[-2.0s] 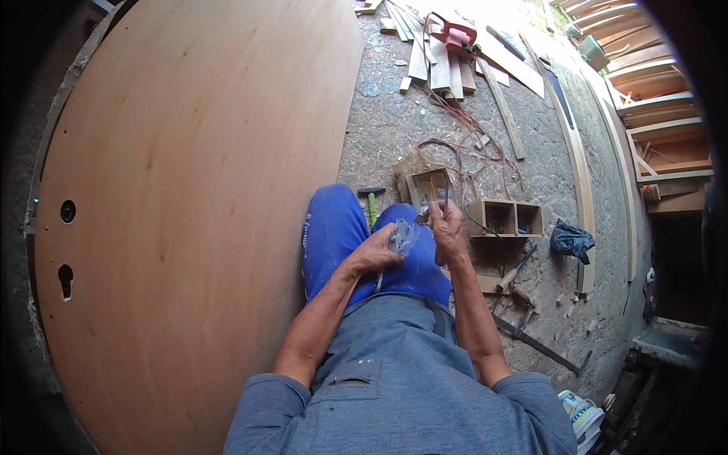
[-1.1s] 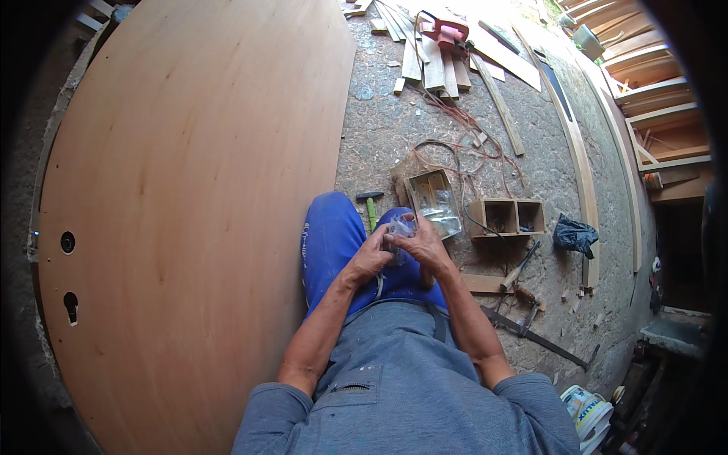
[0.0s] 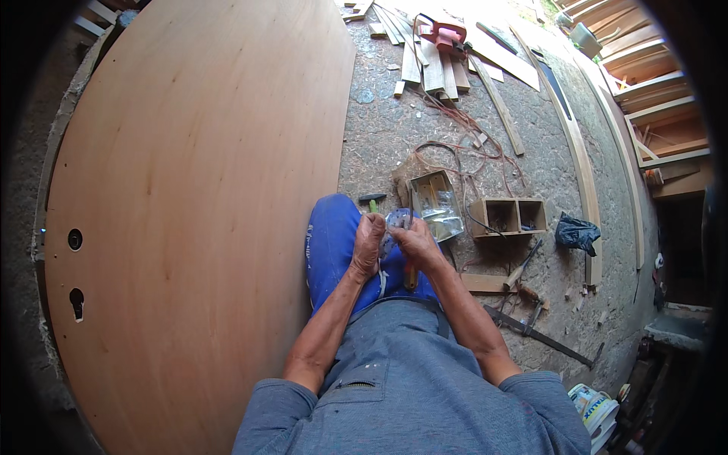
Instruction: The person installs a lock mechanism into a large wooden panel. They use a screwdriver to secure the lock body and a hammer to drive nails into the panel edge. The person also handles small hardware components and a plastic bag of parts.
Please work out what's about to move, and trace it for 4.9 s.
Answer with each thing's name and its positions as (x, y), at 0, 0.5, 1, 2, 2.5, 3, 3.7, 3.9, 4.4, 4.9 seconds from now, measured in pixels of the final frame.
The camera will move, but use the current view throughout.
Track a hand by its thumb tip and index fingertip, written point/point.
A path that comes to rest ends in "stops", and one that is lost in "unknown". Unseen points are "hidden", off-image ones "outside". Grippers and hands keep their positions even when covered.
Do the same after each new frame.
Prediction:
screwdriver with red and yellow handle: (411, 237) (403, 242) (405, 246) (437, 230) (444, 214) (412, 197) (394, 211) (394, 211) (399, 202) (404, 185)
small clear plastic bag: (396, 223) (391, 225) (393, 229) (417, 221) (426, 204) hidden hidden hidden hidden hidden
metal lock cylinder: hidden hidden (382, 241) (318, 214) (318, 241) (318, 242) (323, 252) (324, 245) (328, 245) (319, 242)
left hand: (380, 216)/(382, 216) (375, 220)/(377, 217) (381, 223)/(385, 222) (308, 205)/(315, 198) (310, 229)/(316, 224) (310, 233)/(314, 228) (315, 245)/(316, 237) (318, 241)/(320, 234) (320, 237)/(323, 231) (312, 238)/(313, 231)
right hand: (389, 229)/(393, 234) (385, 230)/(387, 236) (386, 229)/(388, 235) (420, 217)/(423, 223) (433, 203)/(432, 198) (404, 193)/(404, 189) (378, 205)/(379, 208) (378, 207)/(379, 210) (382, 199)/(385, 200) (395, 184)/(397, 182)

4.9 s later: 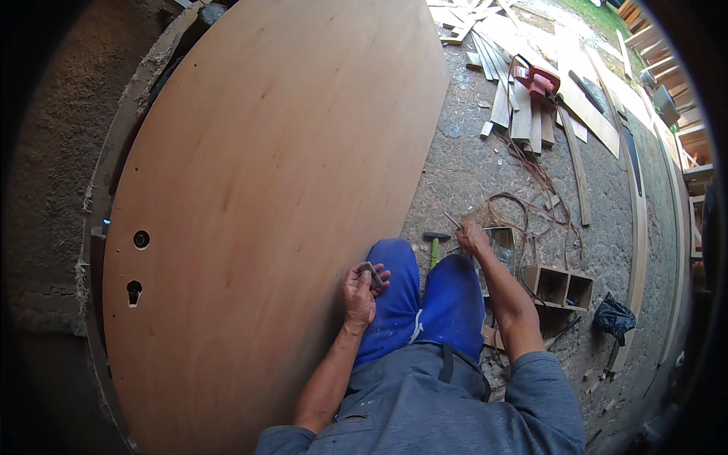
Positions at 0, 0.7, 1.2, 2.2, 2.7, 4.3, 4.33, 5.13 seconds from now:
screwdriver with red and yellow handle: (466, 234) (296, 281) (211, 303) (208, 306) (206, 313) (214, 330) (212, 329) (199, 316)
metal lock cylinder: (372, 276) (234, 285) (150, 308) (149, 315) (149, 318) (150, 332) (149, 330) (143, 325)
left hand: (366, 271)/(368, 264) (236, 290)/(234, 277) (93, 295)/(97, 270) (117, 282)/(140, 264) (112, 289)/(135, 273) (116, 294)/(138, 276) (116, 294)/(138, 276) (116, 287)/(138, 268)
right hand: (458, 231)/(460, 230) (255, 288)/(259, 273) (169, 309)/(166, 279) (160, 305)/(162, 280) (160, 320)/(166, 294) (160, 321)/(166, 300) (159, 321)/(166, 300) (157, 318)/(162, 303)

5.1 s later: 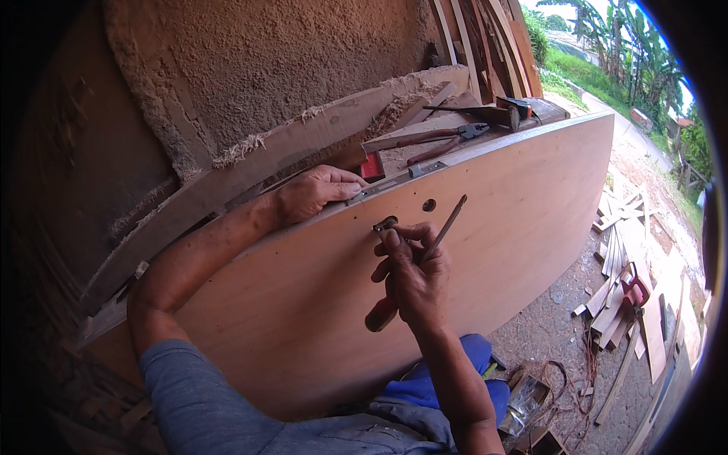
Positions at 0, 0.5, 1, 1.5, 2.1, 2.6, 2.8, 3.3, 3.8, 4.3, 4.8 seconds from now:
screwdriver with red and yellow handle: (419, 264) (423, 250) (420, 255) (427, 257) (495, 304) (471, 300) (455, 272) (413, 231) (411, 227) (415, 226) (460, 271)
metal lock cylinder: (386, 230) (385, 229) (384, 229) (390, 230) (396, 234) (396, 234) (396, 234) (391, 228) (390, 229) (391, 229) (403, 230)
left hand: (357, 189)/(374, 198) (358, 190)/(374, 198) (361, 191)/(376, 199) (364, 190)/(380, 197) (381, 243)/(392, 181) (382, 245)/(376, 188) (373, 237)/(374, 189) (372, 235)/(380, 192) (369, 232)/(381, 191) (369, 230)/(383, 189) (381, 242)/(378, 181)
right hand: (389, 237)/(391, 233) (388, 232)/(389, 237) (387, 232)/(386, 236) (396, 234)/(394, 237) (501, 282)/(489, 257) (466, 278)/(453, 264) (429, 254)/(432, 240) (385, 230)/(389, 233) (385, 229)/(390, 233) (388, 221)/(392, 226) (440, 262)/(433, 251)

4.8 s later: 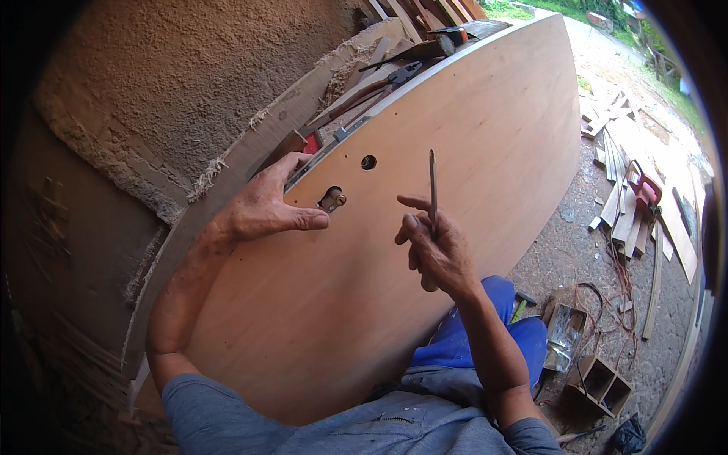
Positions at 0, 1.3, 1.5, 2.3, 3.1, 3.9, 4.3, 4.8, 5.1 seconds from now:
screwdriver with red and yellow handle: (432, 222) hidden hidden (557, 261) (511, 369) (493, 386) (499, 340) (487, 324) (490, 328)
left hand: (327, 223)/(315, 164) (334, 246)/(314, 193) (333, 244)/(311, 194) (327, 250)/(319, 179) (415, 328)/(395, 251) (434, 296)/(444, 286) (443, 303)/(453, 296) stops
right hand: (406, 220)/(399, 211) (532, 307)/(531, 302) (532, 310)/(531, 303) (540, 257)/(539, 248) (493, 298)/(493, 313) (472, 325)/(482, 328) (448, 320)/(444, 311) (444, 319)/(446, 309) (444, 316)/(456, 326)

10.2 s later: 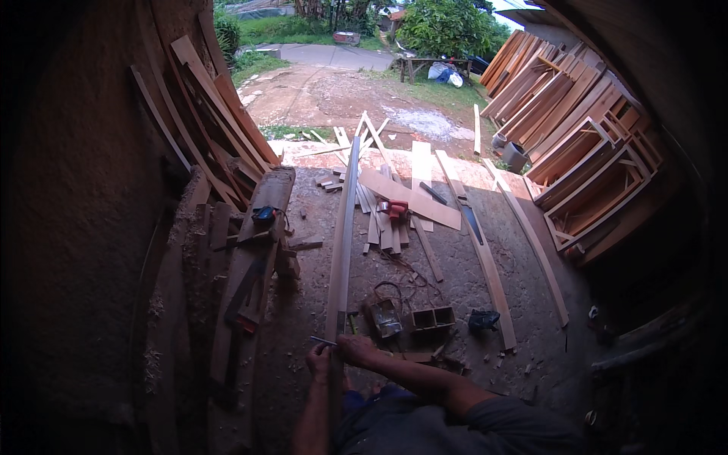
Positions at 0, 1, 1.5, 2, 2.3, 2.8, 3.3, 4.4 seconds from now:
screwdriver with red and yellow handle: (351, 348) (352, 347) (347, 348) (344, 348) (345, 347) (350, 350) (369, 355) (374, 351)
right hand: (338, 351)/(341, 346) (340, 355)/(341, 347) (339, 354)/(339, 351) (335, 352)/(336, 351) (336, 352)/(337, 351) (337, 353)/(337, 346) (355, 351)/(358, 358) (384, 358)/(377, 353)

